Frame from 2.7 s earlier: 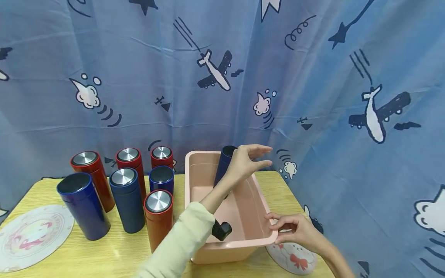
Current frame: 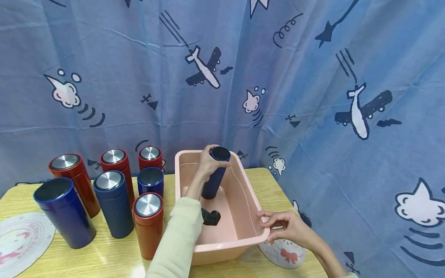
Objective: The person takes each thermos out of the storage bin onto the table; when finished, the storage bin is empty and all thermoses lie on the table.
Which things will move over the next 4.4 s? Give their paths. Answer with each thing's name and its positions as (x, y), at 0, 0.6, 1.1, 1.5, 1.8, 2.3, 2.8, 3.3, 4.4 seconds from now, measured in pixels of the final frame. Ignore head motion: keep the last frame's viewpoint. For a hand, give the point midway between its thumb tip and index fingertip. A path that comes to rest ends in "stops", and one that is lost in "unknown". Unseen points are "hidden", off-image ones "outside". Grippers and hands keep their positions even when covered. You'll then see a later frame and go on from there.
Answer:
matte navy thermos with black top: (215, 174) (217, 176) (219, 184) (224, 187) (226, 191) (225, 195) (221, 201) (214, 207) (205, 201)
left hand: (232, 155) (233, 156) (236, 159) (242, 162) (245, 165) (244, 169) (239, 174) (232, 176) (218, 156)

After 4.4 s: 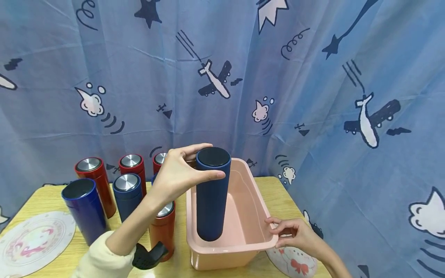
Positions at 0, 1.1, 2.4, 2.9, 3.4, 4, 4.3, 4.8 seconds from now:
matte navy thermos with black top: (212, 195) (173, 206) (133, 248) (115, 252) (104, 251) (111, 245) (117, 243) (124, 237)
left hand: (226, 159) (183, 167) (139, 224) (121, 229) (112, 227) (119, 221) (125, 219) (132, 214)

